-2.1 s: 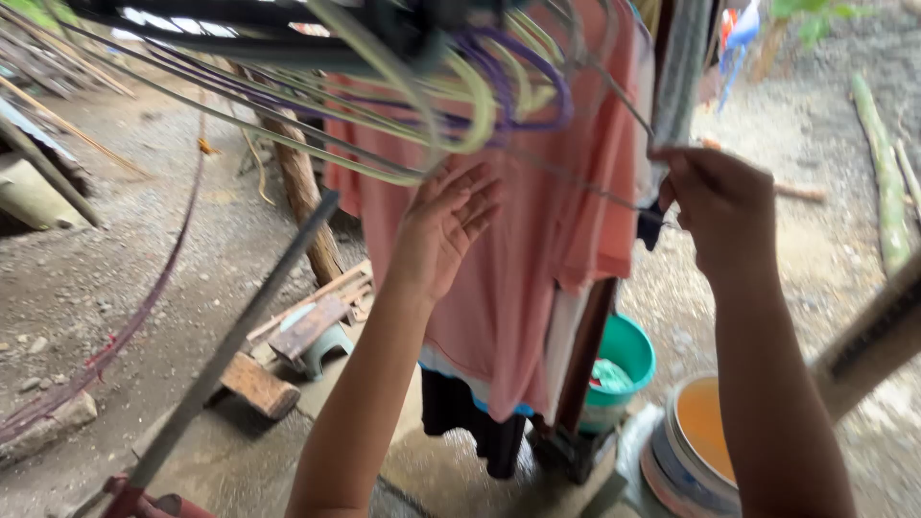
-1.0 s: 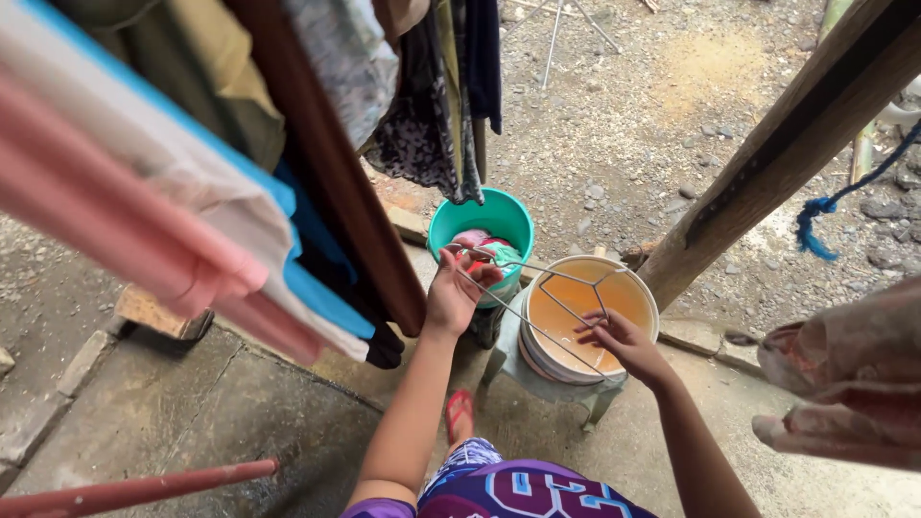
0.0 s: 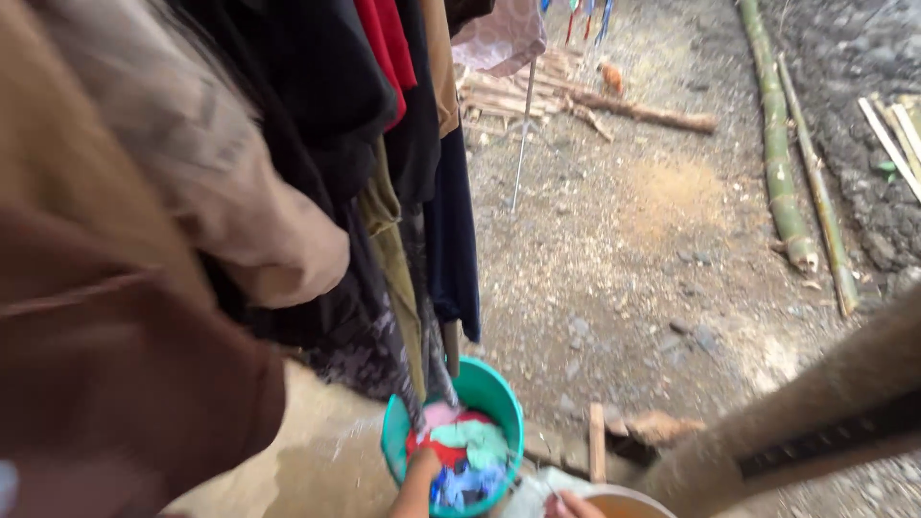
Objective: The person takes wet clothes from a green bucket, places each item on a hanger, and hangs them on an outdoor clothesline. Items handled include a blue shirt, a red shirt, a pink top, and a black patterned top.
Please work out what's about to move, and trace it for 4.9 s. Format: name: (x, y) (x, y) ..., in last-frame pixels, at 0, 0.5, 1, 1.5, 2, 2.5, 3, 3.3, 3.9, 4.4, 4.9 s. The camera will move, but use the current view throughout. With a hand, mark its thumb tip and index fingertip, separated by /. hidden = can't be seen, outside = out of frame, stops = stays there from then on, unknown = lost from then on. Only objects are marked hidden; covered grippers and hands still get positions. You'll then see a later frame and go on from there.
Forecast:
grey wire hanger: (540, 516) (516, 477) (528, 466) (569, 454) (559, 487) (583, 368) (687, 441) (747, 455) (786, 481) (738, 507) (762, 438)
blue shirt with black collar: (466, 483) (469, 498) (476, 491) (454, 441) (448, 421) (541, 440) (617, 445) outside outside (615, 477) outside
left hand: (465, 444)/(461, 440) (477, 491)/(474, 482) (490, 489)/(490, 474) (432, 404)/(429, 393) (398, 395)/(420, 384) (503, 432)/(558, 415) (553, 481)/(540, 421) outside/(661, 443) outside/(694, 477) (658, 428)/(651, 391) (693, 494)/(721, 460)
right hand: (537, 478)/(528, 483) (544, 494)/(533, 502) (561, 500)/(544, 506) (594, 501)/(580, 493) (569, 490)/(559, 466) (523, 440)/(521, 415) (687, 442)/(659, 434) outside outside outside/(753, 501) outside/(733, 475)

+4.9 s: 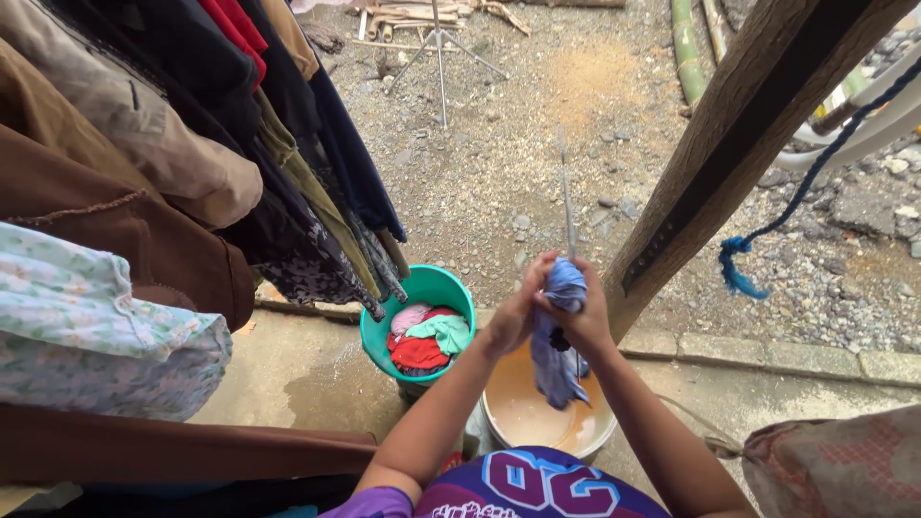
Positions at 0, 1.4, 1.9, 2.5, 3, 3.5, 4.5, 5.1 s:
grey wire hanger: (570, 230) (547, 239) (587, 314) (553, 386) (570, 329) (567, 318) (569, 339) (573, 382)
blue shirt with black collar: (561, 324) (548, 355) (542, 327) (540, 318) (537, 315) (536, 322) (525, 314) (522, 305)
left hand: (533, 274)/(559, 255) (575, 335)/(576, 318) (567, 331)/(567, 307) (574, 298)/(554, 269) (555, 368)/(556, 320) (562, 353)/(565, 315) (547, 303)/(549, 302) (538, 294)/(542, 282)
right hand: (533, 296)/(559, 259) (539, 301)/(550, 300) (580, 326)/(570, 292) (535, 344)/(534, 323) (551, 328)/(540, 297) (544, 327)/(536, 298) (533, 339)/(540, 307) (543, 356)/(540, 312)

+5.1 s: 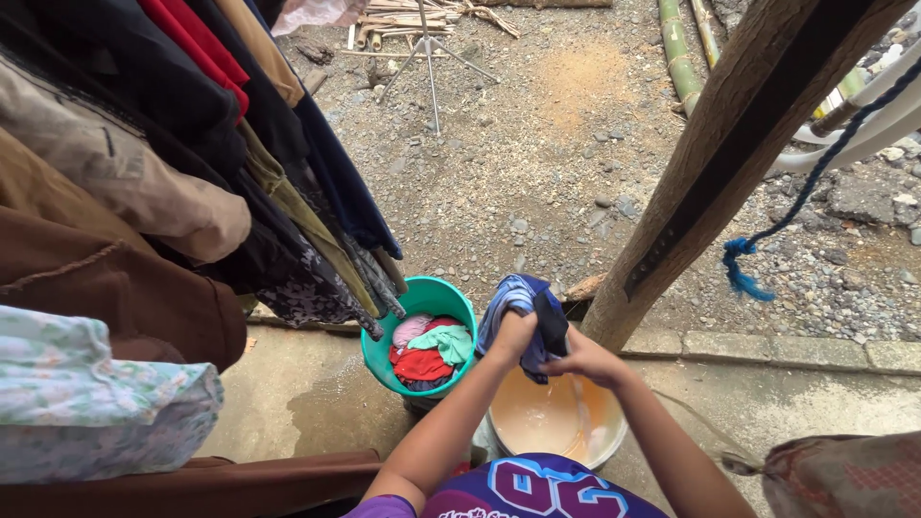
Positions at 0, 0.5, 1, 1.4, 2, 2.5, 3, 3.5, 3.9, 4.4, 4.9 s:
grey wire hanger: (580, 396) (566, 325) (526, 301) (548, 384) outside outside outside outside outside outside outside
blue shirt with black collar: (524, 319) (509, 316) (498, 373) (478, 424) outside outside outside outside outside outside outside
left hand: (540, 307)/(543, 295) (502, 294)/(522, 305) (470, 370)/(480, 348) (431, 456)/(432, 453) outside outside outside outside outside outside outside
right hand: (548, 371)/(542, 325) (554, 326)/(552, 309) (548, 330)/(520, 312) (534, 344)/(510, 344) outside outside outside outside outside outside outside

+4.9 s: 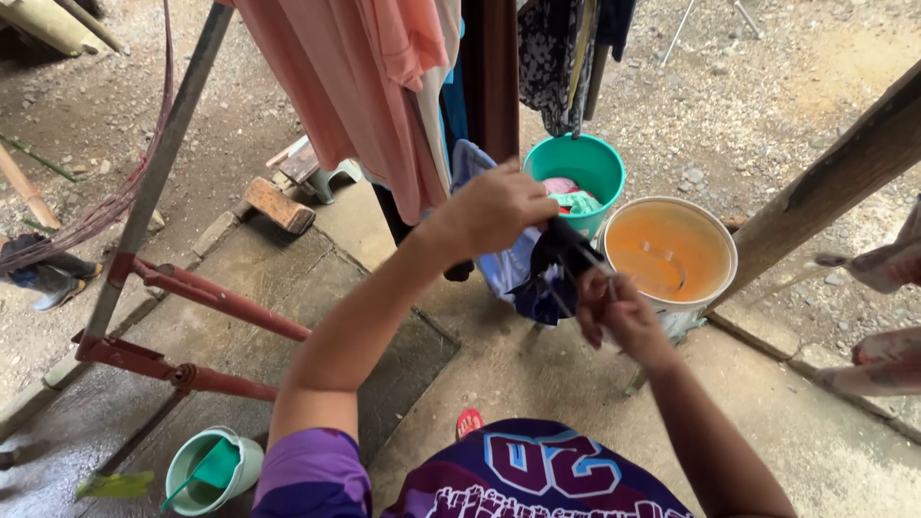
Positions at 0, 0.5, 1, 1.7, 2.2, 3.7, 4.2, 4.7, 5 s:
grey wire hanger: (612, 288) (611, 274) (547, 238) (506, 191) (513, 223) (559, 210) (587, 173) (661, 142) (709, 138)
blue shirt with black collar: (521, 259) (501, 288) (500, 281) (506, 273) (525, 300) (534, 288) (558, 262) (582, 248) (592, 243)
left hand: (539, 216)/(550, 213) (521, 209)/(525, 197) (451, 191)/(453, 183) (447, 204)/(447, 194) (478, 241)/(466, 229) (436, 218)/(436, 210) (380, 201)/(387, 205) (477, 264)/(468, 267) (423, 273)/(427, 269)
right hand: (624, 302)/(591, 292) (552, 292)/(549, 285) (630, 240)/(634, 238) (602, 288)/(591, 274) (623, 249)/(624, 238) (658, 246)/(652, 230) (683, 221)/(674, 207) (748, 228)/(738, 210) (778, 232)/(770, 218)

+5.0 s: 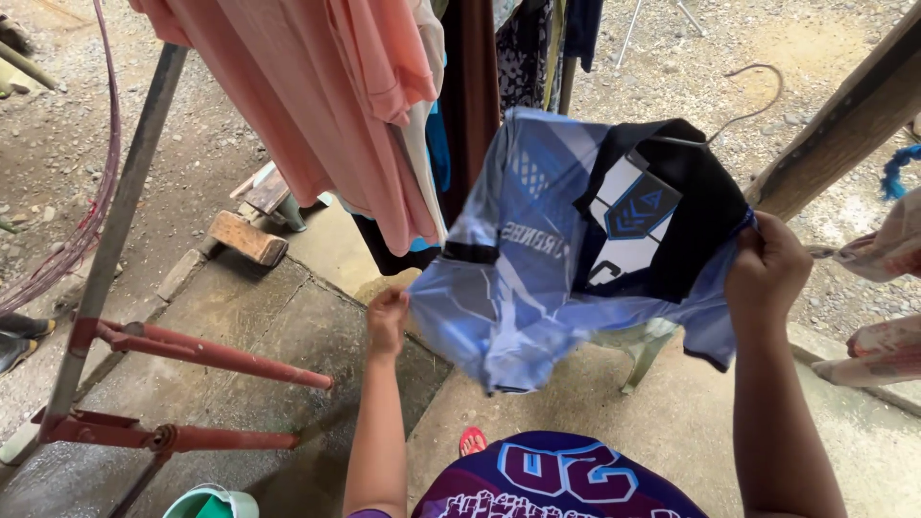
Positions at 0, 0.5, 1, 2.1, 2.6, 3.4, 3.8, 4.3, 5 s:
grey wire hanger: (679, 142) (656, 138) (656, 163) (777, 122) (796, 122) (588, 223) (595, 234) (493, 228) (463, 225)
blue shirt with black collar: (576, 252) (577, 248) (578, 252) (634, 239) (617, 249) (592, 290) (595, 325) (549, 314) (501, 298)
left hand: (408, 295)/(412, 290) (422, 301)/(416, 299) (484, 306)/(491, 316) (455, 369)/(465, 371) (385, 343)/(385, 332) (527, 237)/(530, 222) (536, 249)/(527, 244) (434, 243)/(432, 245) (394, 251)/(390, 254)
right hand: (753, 229)/(744, 216) (728, 223)/(720, 212) (742, 241)/(736, 230) (793, 223)/(781, 219) (799, 228)/(792, 224) (698, 252)/(694, 245) (690, 265)/(687, 254) (750, 280)/(742, 277) (646, 274)/(667, 239)

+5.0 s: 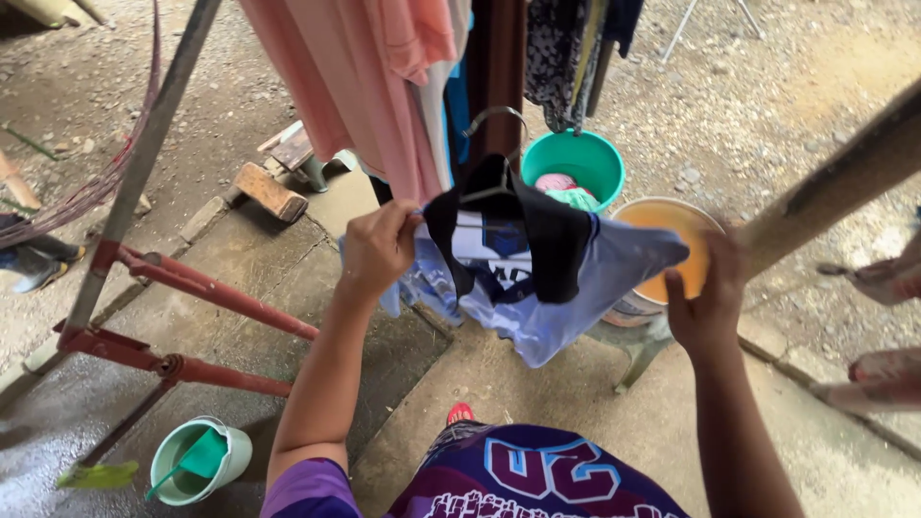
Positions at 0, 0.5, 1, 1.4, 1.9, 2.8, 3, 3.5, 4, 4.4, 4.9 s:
grey wire hanger: (492, 193) (437, 186) outside hidden hidden hidden hidden hidden hidden hidden hidden
blue shirt with black collar: (518, 273) (472, 286) (378, 40) outside outside outside outside outside outside hidden hidden
purple wire hanger: hidden hidden hidden hidden hidden outside outside (585, 98) (634, 200) (637, 209) (635, 156)
left hand: (420, 209)/(416, 212) (366, 208)/(363, 203) outside outside outside outside outside (448, 48)/(442, 10) (560, 138)/(563, 135) (579, 142)/(580, 146) (600, 123)/(598, 129)
right hand: (668, 268)/(696, 235) (610, 240)/(588, 233) outside outside outside outside outside (782, 123)/(755, 128) (709, 209)/(672, 206) (659, 207)/(652, 200) (645, 162)/(638, 163)

